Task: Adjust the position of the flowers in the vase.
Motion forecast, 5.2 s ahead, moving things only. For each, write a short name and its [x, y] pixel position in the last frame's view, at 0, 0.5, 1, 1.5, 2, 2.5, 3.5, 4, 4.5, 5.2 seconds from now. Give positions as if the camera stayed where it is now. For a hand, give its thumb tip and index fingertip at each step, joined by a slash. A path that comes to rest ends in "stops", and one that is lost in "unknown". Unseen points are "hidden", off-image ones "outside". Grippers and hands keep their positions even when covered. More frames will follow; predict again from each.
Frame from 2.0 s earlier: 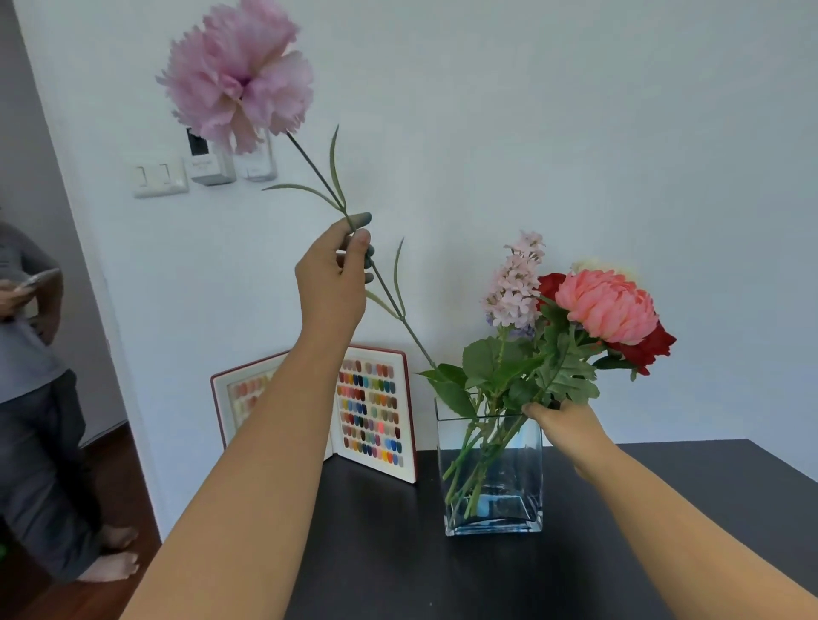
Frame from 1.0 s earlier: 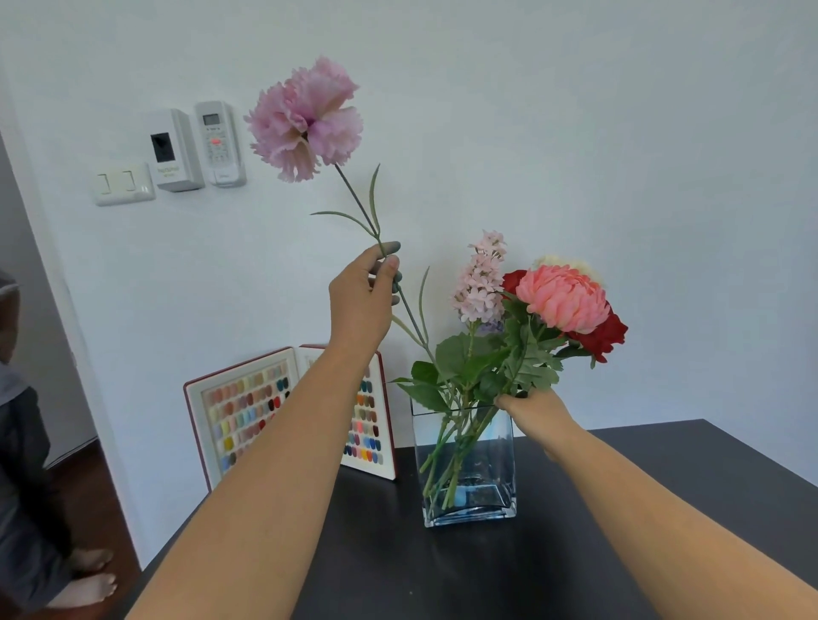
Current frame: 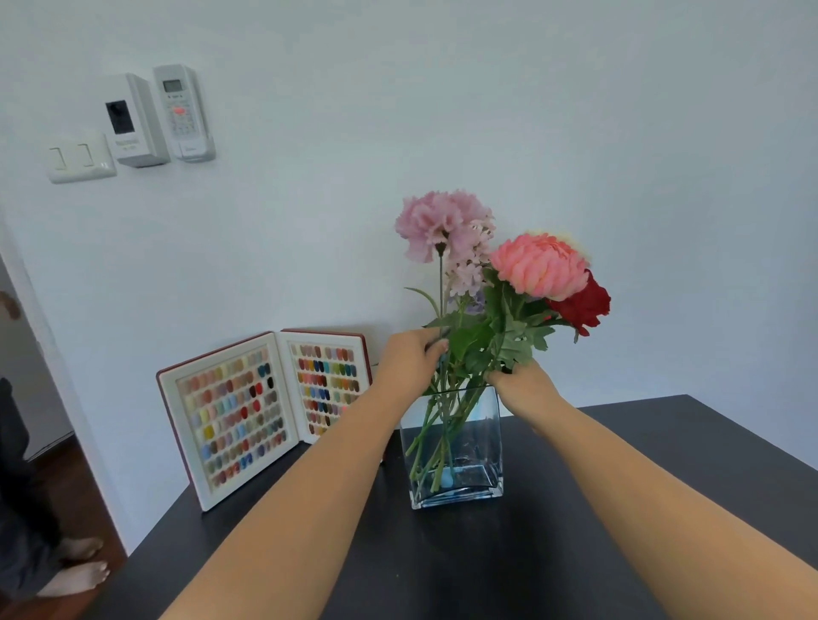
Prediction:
pink carnation: [441, 226] [358, 262] [363, 262] [355, 259] [344, 261] [338, 252] hidden hidden [399, 214] [433, 230]
bunch of mixed flowers: [511, 297] [459, 288] [455, 290] [454, 288] [453, 291] [449, 286] [439, 284] [448, 281] [476, 289] [503, 303]
left hand: [444, 340]/[449, 326] [444, 387]/[406, 344] [462, 372]/[422, 352] [458, 366]/[429, 358] [450, 367]/[423, 363] [443, 355]/[416, 356] [426, 357]/[405, 363] [434, 355]/[414, 362] [464, 378]/[432, 370] [472, 371]/[436, 350]
right hand: [492, 376]/[494, 385] [453, 356]/[461, 365] [451, 345]/[453, 361] [480, 359]/[454, 353] [469, 357]/[477, 352] [445, 358]/[477, 335] [446, 351]/[461, 317] [473, 352]/[480, 302] [481, 366]/[486, 347] [484, 369]/[489, 366]

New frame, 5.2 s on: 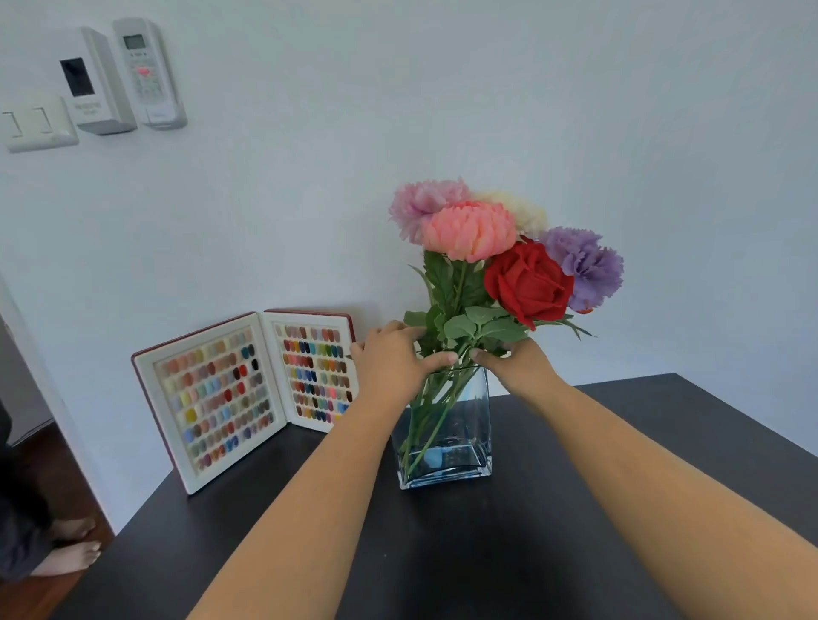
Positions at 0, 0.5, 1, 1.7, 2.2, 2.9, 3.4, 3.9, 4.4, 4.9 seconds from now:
pink carnation: [419, 205] [420, 205] [362, 209] [339, 199] [341, 211] [375, 217] [380, 217] [380, 217] [378, 215] [381, 201]
bunch of mixed flowers: [492, 281] [490, 283] [441, 271] [406, 263] [407, 275] [426, 301] [430, 304] [430, 304] [430, 296] [426, 280]
left hand: [460, 351]/[424, 331] [441, 368]/[388, 309] [437, 363]/[389, 322] [404, 321]/[392, 328] [399, 335]/[362, 341] [383, 357]/[374, 360] [379, 367]/[373, 370] [384, 381]/[374, 376] [402, 356]/[387, 359] [410, 337]/[396, 341]
right hand: [472, 350]/[477, 347] [468, 358]/[493, 339] [423, 335]/[420, 314] [421, 328]/[423, 295] [421, 343]/[450, 320] [443, 350]/[472, 342] [478, 351]/[474, 352] [484, 354]/[486, 349] [447, 346]/[488, 331] [428, 337]/[492, 307]

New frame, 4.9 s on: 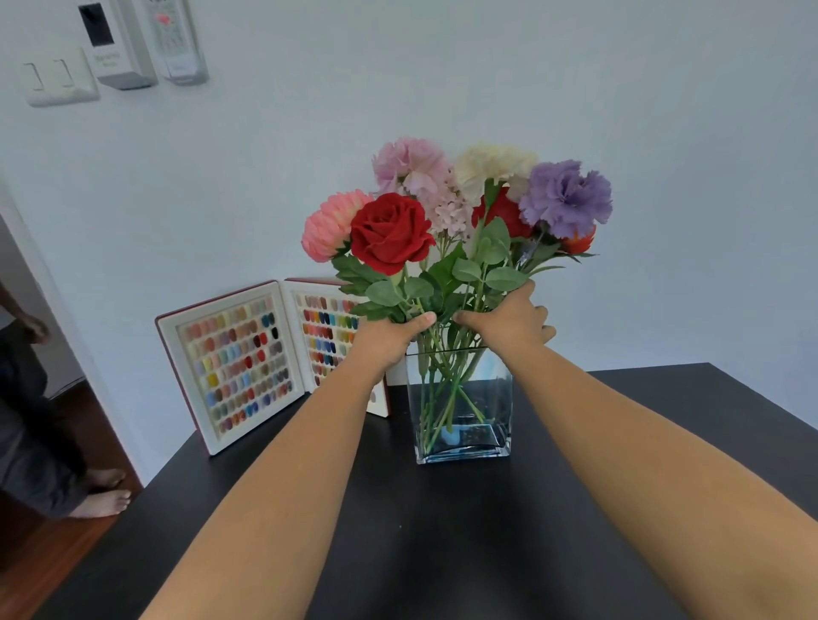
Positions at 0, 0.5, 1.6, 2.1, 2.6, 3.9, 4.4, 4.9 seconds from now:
pink carnation: [409, 166] [385, 140] hidden hidden [394, 177] hidden hidden hidden
bunch of mixed flowers: [452, 253] [448, 234] [458, 234] [458, 239] [457, 245] [441, 234] [437, 245] [438, 242]
blue-violet flower sprig: hidden hidden hidden hidden hidden [537, 229] [547, 190] [548, 189]
left hand: [434, 312]/[419, 316] [421, 294]/[407, 306] [415, 299]/[412, 300] [419, 330]/[395, 298] [459, 349]/[441, 323] [491, 316]/[480, 323] [482, 325]/[463, 349] [501, 327]/[469, 328]
right hand: [452, 313]/[520, 284] [483, 311]/[518, 273] [486, 287]/[486, 289] [475, 317]/[492, 326] [488, 326]/[500, 320] [489, 263]/[490, 269] [483, 295]/[498, 286] [483, 297]/[486, 309]

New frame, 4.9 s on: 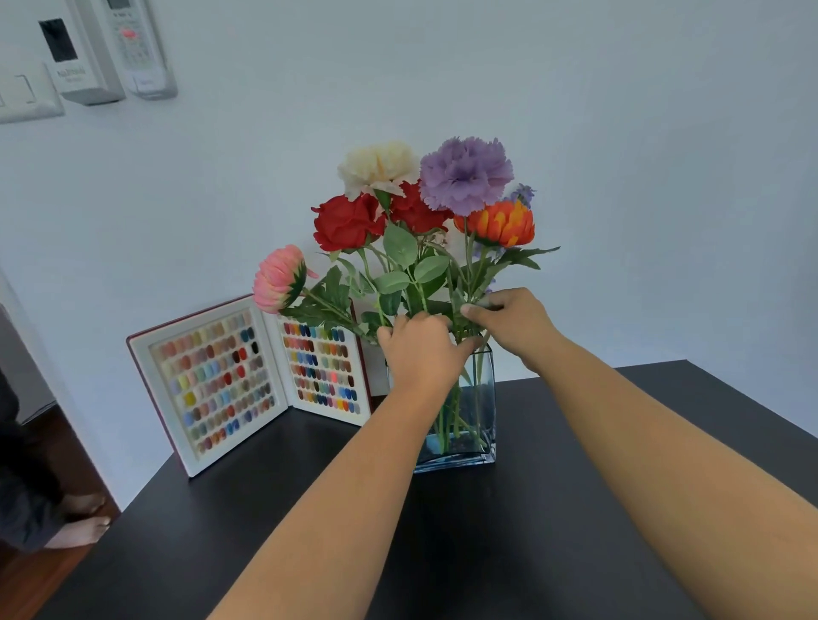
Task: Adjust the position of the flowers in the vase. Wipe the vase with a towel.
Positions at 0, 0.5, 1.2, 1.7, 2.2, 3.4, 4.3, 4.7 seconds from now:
bunch of mixed flowers: [415, 252] [409, 256] [398, 264] [399, 262] [409, 262] [432, 273] stops
blue-violet flower sprig: [520, 197] [524, 225] [532, 167] [515, 208] [545, 227] [597, 266] stops
left hand: [481, 334]/[450, 336] [463, 323]/[443, 333] [452, 324]/[433, 347] [456, 327]/[436, 345] [468, 330]/[448, 332] [396, 343]/[367, 340] [468, 400]/[467, 385] [676, 465]/[694, 452]
right hand: [462, 305]/[466, 317] [489, 306]/[486, 311] [491, 263]/[484, 260] [455, 307]/[471, 295] [466, 315]/[478, 307] [482, 347]/[505, 334] [524, 387]/[526, 365] [733, 458]/[717, 438]

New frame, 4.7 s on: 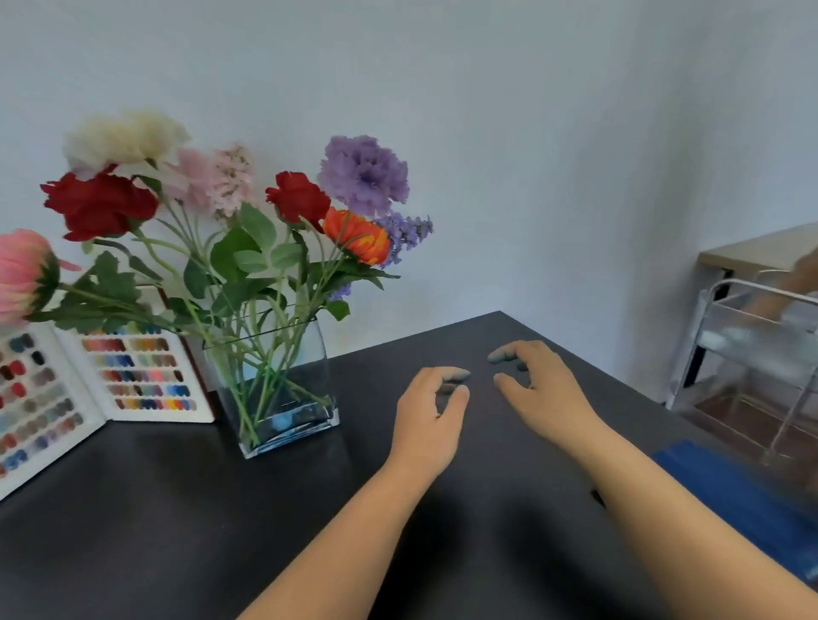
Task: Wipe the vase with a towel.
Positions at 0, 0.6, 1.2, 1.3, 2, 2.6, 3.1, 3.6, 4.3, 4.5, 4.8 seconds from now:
dark blue towel: [735, 505] [704, 534] [702, 519] [678, 503] [360, 437] [274, 356] [256, 395] [219, 384] [212, 407] [237, 445] [221, 393]
left hand: [463, 389]/[472, 375] [637, 479]/[607, 451] [649, 465]/[619, 419] [622, 440]/[622, 427] [368, 362]/[360, 358] [205, 341]/[200, 341] [215, 338]/[223, 337] stops
right hand: [497, 374]/[486, 361] [685, 470]/[698, 437] [677, 453]/[675, 413] [655, 437]/[658, 400] [354, 408]/[361, 378] [319, 354]/[305, 317] [307, 398]/[282, 367] [277, 370]/[246, 351] [273, 398]/[239, 376] [283, 443]/[248, 422] [283, 382]/[247, 363]

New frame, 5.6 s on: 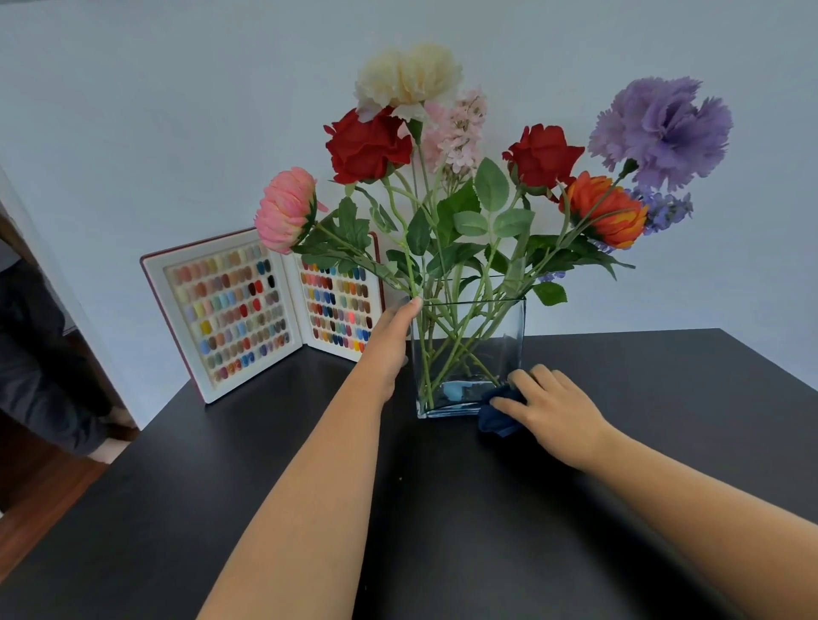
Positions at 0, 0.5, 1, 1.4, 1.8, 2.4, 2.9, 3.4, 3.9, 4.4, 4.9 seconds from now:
dark blue towel: [504, 413] [509, 382] [495, 341] [471, 368] [444, 407] [423, 386] [430, 335] [431, 415] [508, 413] [428, 415] [498, 409]
right hand: [537, 428]/[505, 397] [545, 391]/[515, 360] [525, 339]/[500, 309] [493, 370]/[472, 338] [468, 415]/[444, 381] [446, 392]/[425, 359] [458, 333]/[438, 305] [457, 421]/[426, 396] [554, 436]/[518, 402] [450, 444]/[433, 424] [510, 423]/[487, 396]

